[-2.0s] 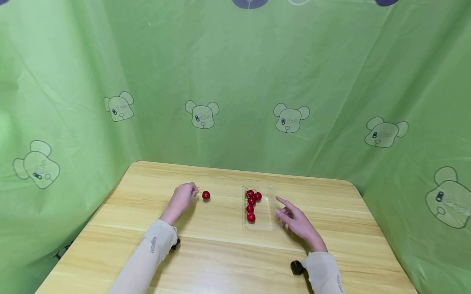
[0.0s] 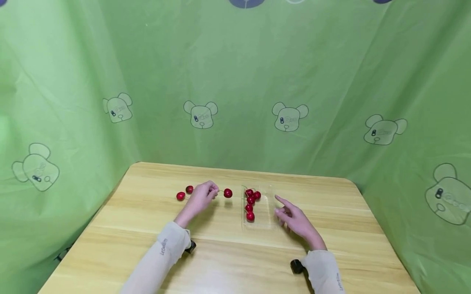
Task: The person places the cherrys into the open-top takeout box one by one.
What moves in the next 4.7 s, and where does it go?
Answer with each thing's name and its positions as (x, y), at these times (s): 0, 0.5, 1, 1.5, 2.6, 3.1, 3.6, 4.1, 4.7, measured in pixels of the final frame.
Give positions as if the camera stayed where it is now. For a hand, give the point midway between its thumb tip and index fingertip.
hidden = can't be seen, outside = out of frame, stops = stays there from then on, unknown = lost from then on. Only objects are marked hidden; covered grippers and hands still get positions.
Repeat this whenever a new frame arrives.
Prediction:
red cherry with stem: (228, 193) (237, 194) (245, 196) (251, 197) (258, 199) (257, 203) stops
left hand: (230, 190) (238, 191) (247, 191) (255, 191) (264, 194) stops

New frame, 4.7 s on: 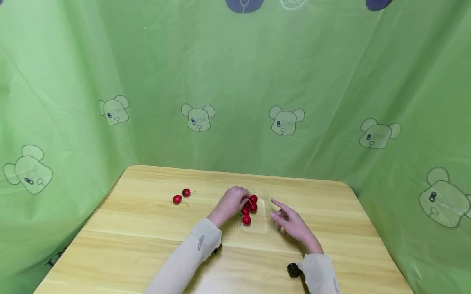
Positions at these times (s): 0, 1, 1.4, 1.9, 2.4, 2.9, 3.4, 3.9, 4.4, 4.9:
red cherry with stem: (177, 199) (177, 199) (177, 199) hidden hidden hidden (180, 210) (186, 210) (192, 208) (197, 209)
left hand: (261, 198) (253, 195) (234, 193) (206, 200) (199, 204) (198, 204) (201, 201) (206, 199) (209, 200) (211, 202)

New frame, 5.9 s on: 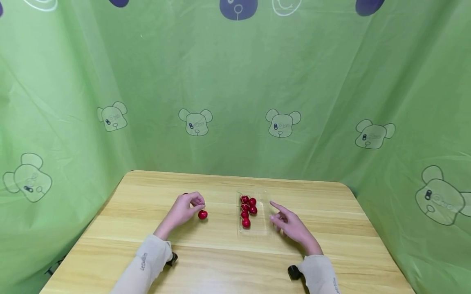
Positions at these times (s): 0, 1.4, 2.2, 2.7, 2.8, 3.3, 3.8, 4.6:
red cherry with stem: (202, 215) (217, 210) (229, 210) (237, 209) (237, 208) (245, 210) (254, 211) (253, 216)
left hand: (217, 204) (226, 203) (237, 203) (244, 202) (245, 202) (253, 204) (262, 206) (260, 210)

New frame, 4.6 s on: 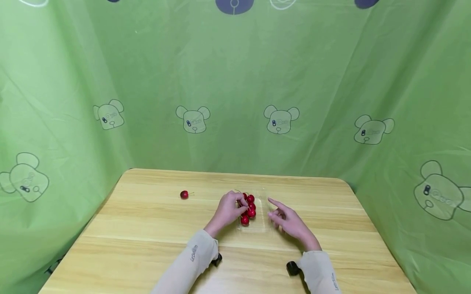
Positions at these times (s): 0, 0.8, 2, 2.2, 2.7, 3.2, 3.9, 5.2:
red cherry with stem: (184, 194) (184, 194) (184, 194) (184, 194) (184, 194) (184, 194) (186, 193) (199, 194)
left hand: (259, 207) (256, 206) (247, 202) (237, 197) (212, 189) (206, 192) (206, 194) (211, 193)

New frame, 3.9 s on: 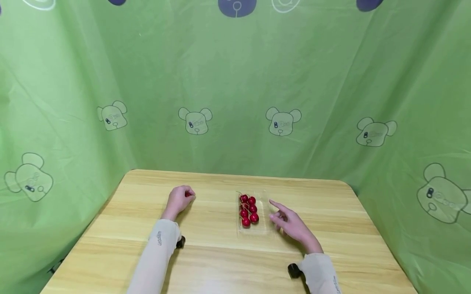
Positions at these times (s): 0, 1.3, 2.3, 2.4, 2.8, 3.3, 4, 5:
red cherry with stem: (188, 194) (201, 195) (217, 192) (217, 192) (221, 192) (225, 194) (230, 199) (239, 206)
left hand: (207, 196) (213, 194) (225, 192) (225, 193) (228, 192) (231, 193) (235, 198) (244, 204)

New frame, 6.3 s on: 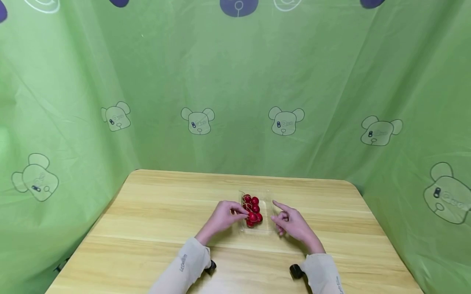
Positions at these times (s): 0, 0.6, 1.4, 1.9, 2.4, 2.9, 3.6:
red cherry with stem: (253, 216) (257, 218) (254, 222) (254, 224) stops

